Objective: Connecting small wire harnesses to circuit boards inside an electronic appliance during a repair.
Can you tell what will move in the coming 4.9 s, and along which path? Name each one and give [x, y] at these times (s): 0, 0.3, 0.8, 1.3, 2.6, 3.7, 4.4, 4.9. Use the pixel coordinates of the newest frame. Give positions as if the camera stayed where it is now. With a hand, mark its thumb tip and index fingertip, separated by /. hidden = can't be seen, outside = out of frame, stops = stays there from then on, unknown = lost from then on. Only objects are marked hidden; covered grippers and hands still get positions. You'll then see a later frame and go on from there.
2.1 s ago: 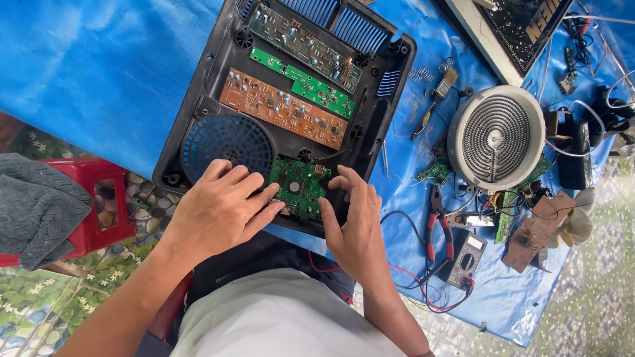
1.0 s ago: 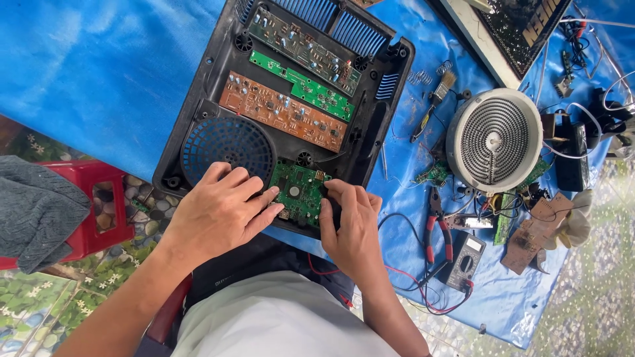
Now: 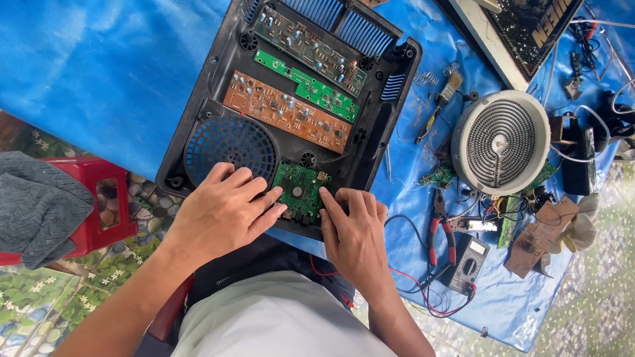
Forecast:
thin black wire: [332, 160] [332, 160] [324, 158] [323, 160] [311, 170] [320, 172] [317, 172] [319, 167]
left hand: [284, 208]/[277, 191] [284, 207]/[275, 192] [283, 208]/[275, 193] [284, 209]/[272, 200] [285, 207]/[270, 202] [279, 183]/[284, 173] [300, 173]/[308, 173] [301, 173]/[310, 172]
right hand: [324, 210]/[321, 190] [322, 204]/[327, 182] [322, 160]/[323, 156] [326, 160]/[322, 160] [314, 172]/[317, 171] [332, 177]/[335, 180] [329, 178]/[331, 179] [326, 183]/[334, 166]

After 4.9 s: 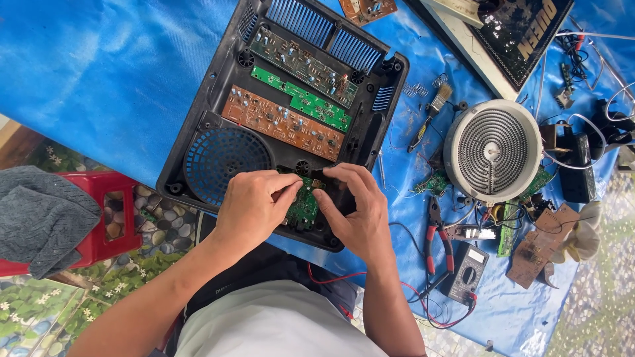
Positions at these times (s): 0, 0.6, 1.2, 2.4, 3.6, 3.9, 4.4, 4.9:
left hand: [294, 181]/[304, 180] [299, 183]/[307, 181] [297, 177]/[304, 171] [277, 171]/[284, 169] [225, 154]/[232, 149] [233, 152]/[234, 140] [256, 162]/[257, 134] [253, 162]/[256, 135]
right hand: [317, 189]/[324, 173] [310, 184]/[308, 184] [324, 176]/[323, 176] [338, 159]/[338, 160] [331, 157]/[332, 163] [332, 158]/[334, 163] [333, 159]/[336, 164] [331, 156]/[330, 160]

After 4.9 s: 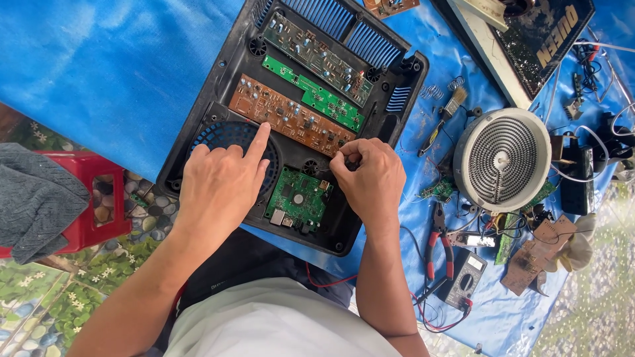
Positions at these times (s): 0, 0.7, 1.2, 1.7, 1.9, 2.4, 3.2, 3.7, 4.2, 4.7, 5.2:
thin black wire: [316, 170] [316, 170] [317, 171] [320, 171] [320, 171] [319, 171] [315, 169] [320, 176] [324, 181] [322, 175] [330, 169]
left hand: [262, 160]/[266, 131] [261, 160]/[266, 130] [262, 161]/[266, 130] [261, 160]/[265, 131] [261, 160]/[266, 131] [261, 160]/[266, 129] [288, 163]/[293, 139] [306, 178]/[317, 179] [311, 183]/[321, 185] [300, 179]/[309, 182] [281, 159]/[279, 142]
right hand: [343, 157]/[342, 161] [337, 154]/[336, 158] [336, 153]/[336, 157] [342, 152]/[341, 155] [340, 153]/[340, 157] [337, 151]/[338, 157] [326, 167]/[325, 171] [327, 180]/[326, 181] [325, 183]/[327, 186] [329, 183]/[331, 188] [356, 157]/[358, 162]

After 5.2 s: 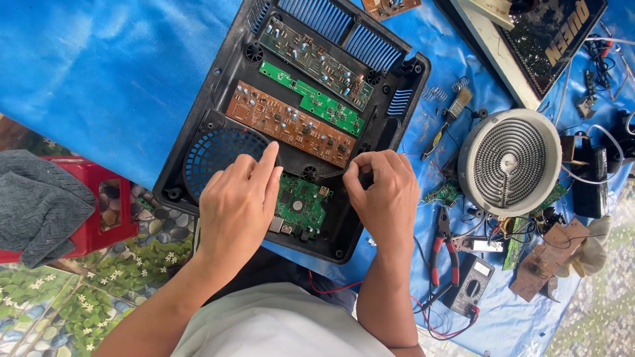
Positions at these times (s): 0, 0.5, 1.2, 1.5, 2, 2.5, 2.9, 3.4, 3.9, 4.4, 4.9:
left hand: [277, 167]/[275, 150] [274, 167]/[273, 147] [271, 171]/[270, 139] [270, 172]/[269, 138] [268, 172]/[266, 139] [273, 172]/[267, 131] stops
right hand: [356, 164]/[357, 169] [352, 162]/[354, 171] [355, 164]/[357, 172] [358, 165]/[356, 169] [354, 172]/[351, 167] [346, 172]/[347, 167] [349, 183]/[338, 174] [351, 173]/[353, 167] [341, 167]/[340, 159] [343, 157]/[345, 156] [347, 155]/[346, 162]

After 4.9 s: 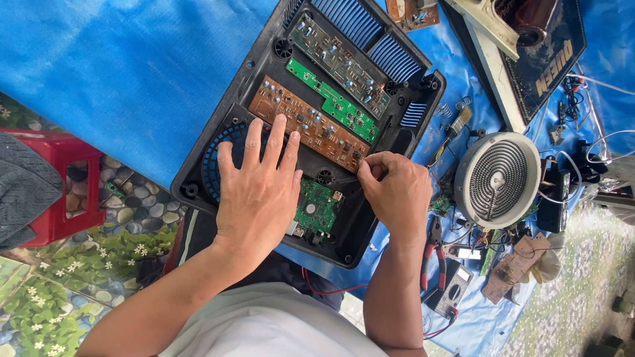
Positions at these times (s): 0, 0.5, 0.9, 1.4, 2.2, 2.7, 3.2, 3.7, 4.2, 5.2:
right hand: [366, 162]/[363, 169] [365, 163]/[363, 170] [364, 164]/[362, 171] [366, 169]/[364, 173] [369, 167]/[365, 162] [365, 166]/[381, 159] [362, 162]/[379, 164] [360, 165]/[368, 160] [372, 173]/[373, 171] [360, 168]/[366, 174]

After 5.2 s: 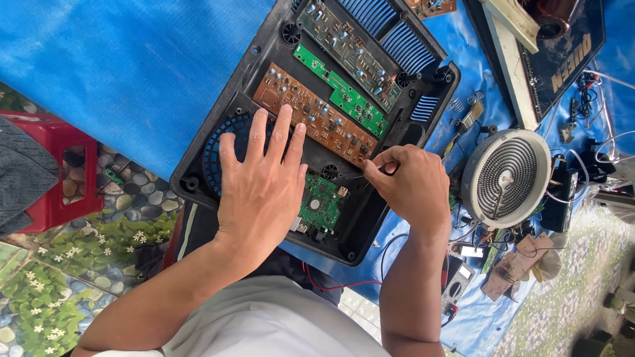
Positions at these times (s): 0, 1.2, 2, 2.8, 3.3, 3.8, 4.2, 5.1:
right hand: [366, 163]/[372, 169] [372, 163]/[372, 169] [367, 170]/[368, 165] [360, 153]/[369, 142] [357, 156]/[365, 152] [366, 158]/[367, 151] [365, 156]/[368, 147] [360, 152]/[358, 142]

